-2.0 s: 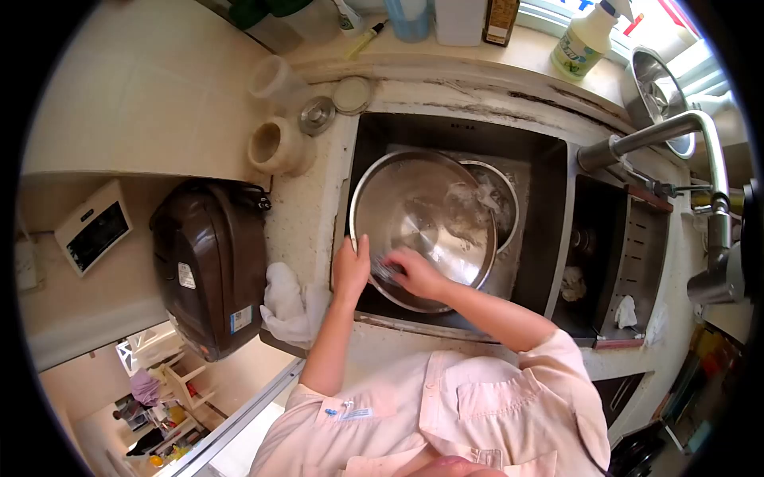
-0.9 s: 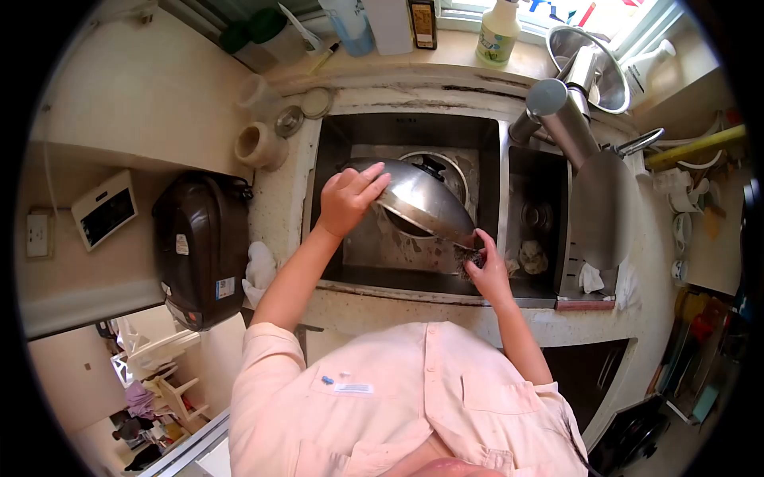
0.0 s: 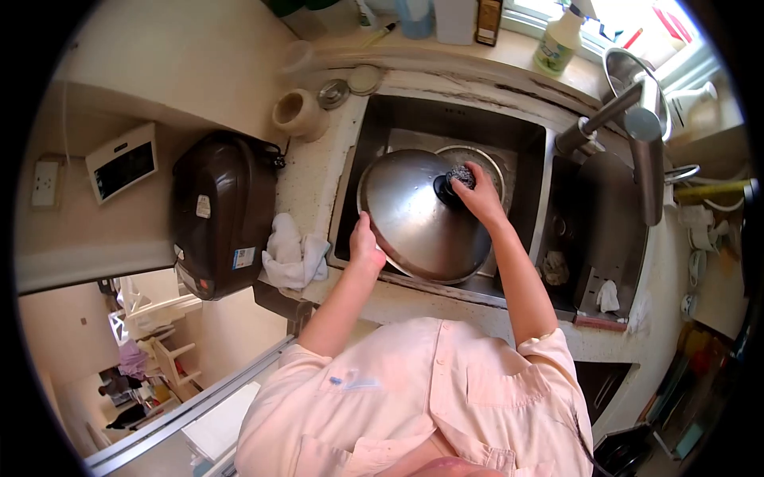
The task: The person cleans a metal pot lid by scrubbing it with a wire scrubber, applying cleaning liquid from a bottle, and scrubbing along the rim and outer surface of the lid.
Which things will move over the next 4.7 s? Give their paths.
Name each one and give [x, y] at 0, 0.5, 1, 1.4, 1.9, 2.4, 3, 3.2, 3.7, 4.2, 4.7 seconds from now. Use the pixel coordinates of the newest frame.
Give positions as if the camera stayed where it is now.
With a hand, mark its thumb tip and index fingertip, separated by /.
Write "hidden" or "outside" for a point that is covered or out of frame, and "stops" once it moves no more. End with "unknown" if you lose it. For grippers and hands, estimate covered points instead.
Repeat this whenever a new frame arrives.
steel pot lid with black knob: [424, 216] [422, 205] [461, 227] [571, 269] [586, 282] [576, 262] [572, 254] stops
steel wire scrubber: [462, 178] [475, 168] [485, 229] [601, 274] [597, 271] [594, 268] [574, 182] [573, 186] [569, 196] [549, 191] [546, 192]
left hand: [361, 210]/[374, 208] [383, 205]/[387, 195] [369, 239]/[395, 235] [498, 253]/[506, 251] [505, 238]/[500, 234] [590, 271]/[593, 251] [575, 187]/[576, 177] [586, 230]/[589, 216] [567, 201]/[571, 186] [546, 194]/[552, 183] [540, 191]/[546, 186]
right hand: [455, 181]/[469, 163] [462, 178]/[472, 159] [468, 241]/[492, 209] [588, 275]/[611, 261] [608, 267]/[630, 249] [612, 251]/[622, 232] [609, 238]/[611, 232] [613, 237]/[610, 235] [613, 236]/[607, 240] stops

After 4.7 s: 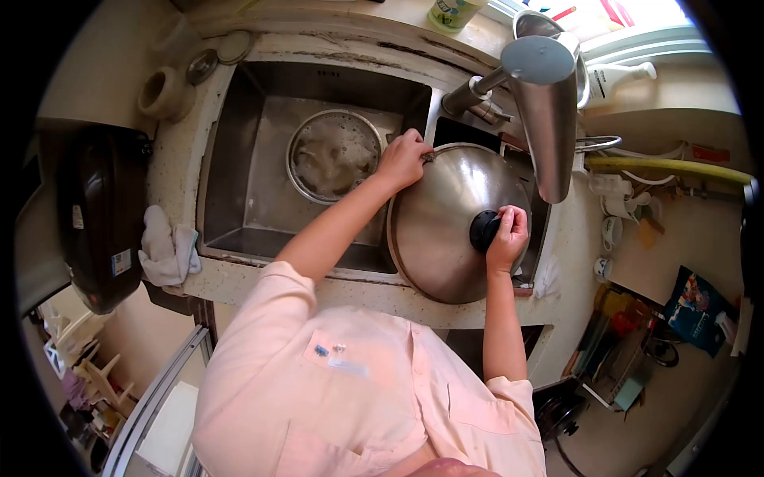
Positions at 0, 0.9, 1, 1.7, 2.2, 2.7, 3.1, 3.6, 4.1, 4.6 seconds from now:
steel pot lid with black knob: [458, 223] [452, 226] [451, 226] [450, 229] stops
steel wire scrubber: [427, 156] [400, 179] [414, 163] [411, 165] [395, 182] [400, 177] [396, 182] [372, 210] [394, 179] [388, 187]
left hand: [420, 156]/[428, 150] [396, 177]/[405, 172] [408, 164]/[418, 158] [403, 166]/[413, 161] [387, 182]/[399, 181] [394, 176]/[403, 173] [388, 181]/[399, 177] [375, 205]/[376, 194] [400, 175]/[397, 170] [394, 184]/[394, 172]
right hand: [510, 208]/[502, 212] [500, 212]/[494, 217] [498, 215]/[491, 219] [497, 211]/[491, 217] [496, 212]/[490, 217] [498, 211]/[492, 217] [496, 212]/[490, 216] [491, 218]/[492, 208] [468, 222]/[471, 226] [469, 222]/[474, 226]

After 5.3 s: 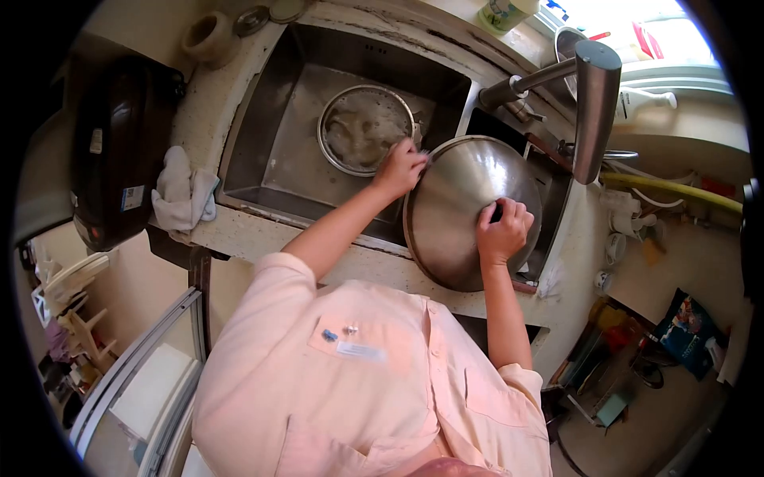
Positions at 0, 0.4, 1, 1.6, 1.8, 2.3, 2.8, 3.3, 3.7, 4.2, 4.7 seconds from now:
steel wire scrubber: [424, 162] [409, 186] [413, 180] [436, 150] [437, 151] [429, 157] [458, 140] [441, 136] [385, 162] [430, 163] [421, 179]
left hand: [423, 163]/[422, 159] [413, 187]/[412, 184] [416, 179]/[415, 174] [436, 153]/[436, 151] [436, 151]/[439, 147] [430, 160]/[432, 156] [451, 140]/[453, 140] [443, 129]/[445, 126] [394, 143]/[391, 140] [434, 157]/[433, 151] [426, 167]/[422, 165]
right hand: [496, 206]/[501, 205] [495, 204]/[499, 202] [494, 203]/[499, 201] [495, 207]/[498, 205] [494, 206]/[497, 204] [494, 207]/[496, 205] [494, 206]/[496, 203] [492, 208]/[510, 199] [499, 207]/[515, 197] [513, 197]/[520, 197] [510, 204]/[515, 205]

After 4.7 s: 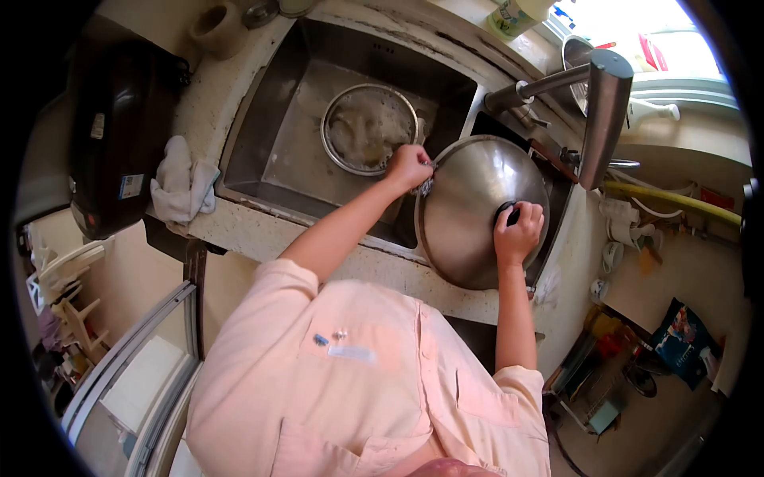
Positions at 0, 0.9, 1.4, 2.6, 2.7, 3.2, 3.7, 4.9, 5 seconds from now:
steel pot lid with black knob: [482, 212] [484, 213] [478, 210] [481, 210] [484, 210] [491, 212] [500, 217] [524, 235] [523, 236]
steel wire scrubber: [424, 180] [424, 179] [388, 158] [474, 149] [468, 171] [514, 186] hidden [536, 200] [541, 193]
left hand: [429, 168]/[425, 166] [430, 165]/[423, 163] [396, 144]/[393, 141] [483, 156]/[481, 140] [478, 180]/[475, 159] [517, 192]/[523, 183] [515, 172]/[520, 162] [535, 199]/[540, 196] [538, 195]/[543, 192]

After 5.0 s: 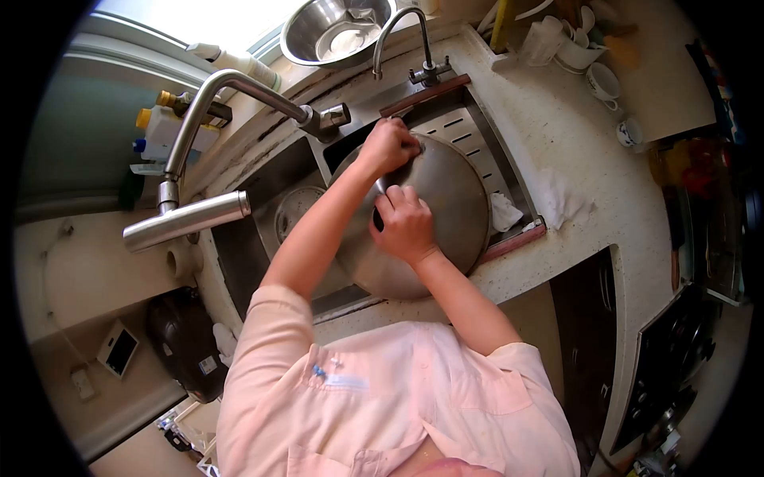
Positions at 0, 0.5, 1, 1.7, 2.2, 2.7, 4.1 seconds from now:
steel wire scrubber: [417, 148] [416, 161] [414, 168] [418, 145] [436, 161] [358, 181] [307, 266]
left hand: [415, 152]/[417, 145] [411, 165]/[414, 157] [408, 173]/[411, 164] [416, 157]/[419, 149] [430, 171]/[434, 163] [355, 179]/[342, 159] [311, 253]/[311, 245]
right hand: [377, 219]/[381, 207] [375, 218]/[381, 206] [376, 220]/[382, 208] [376, 221]/[381, 210] [377, 221]/[382, 208] [367, 224]/[378, 207] [315, 286]/[309, 248]

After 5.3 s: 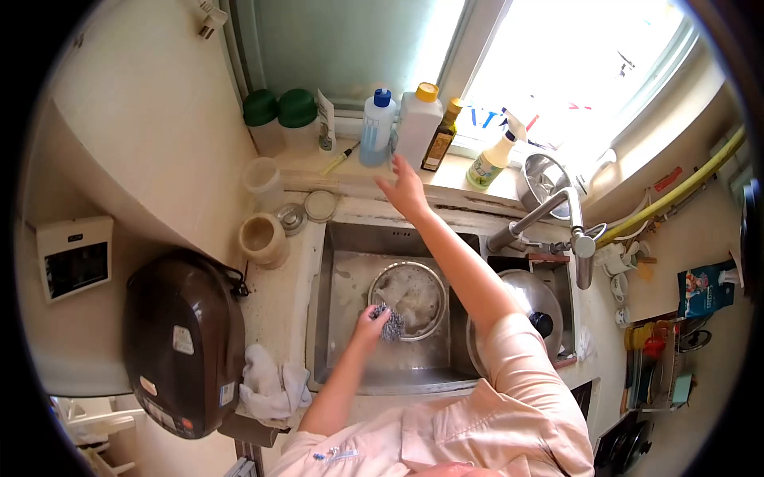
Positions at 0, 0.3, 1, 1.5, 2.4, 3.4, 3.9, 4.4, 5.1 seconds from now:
steel wire scrubber: [387, 322] [375, 327] [373, 330] [384, 324] [407, 307] [467, 332] [462, 329] [444, 329] [456, 330]
dish soap bottle with blue cap: [377, 129] [377, 122] [371, 122] [374, 132] [474, 316] [576, 356] [599, 335] [572, 382] [602, 364]
left hand: [389, 310]/[387, 308] [374, 317]/[373, 315] [373, 321]/[371, 317] [382, 314]/[381, 310] [394, 294]/[397, 283] [458, 317]/[462, 308] [459, 314]/[459, 306] [438, 312]/[436, 306] [454, 314]/[452, 309]
right hand: [375, 179]/[396, 155] [354, 143]/[392, 129] [352, 142]/[384, 128] [358, 154]/[384, 136] [503, 332]/[493, 297] [592, 353]/[583, 335] [609, 336]/[604, 314] [573, 398]/[581, 377] [603, 380]/[613, 364]

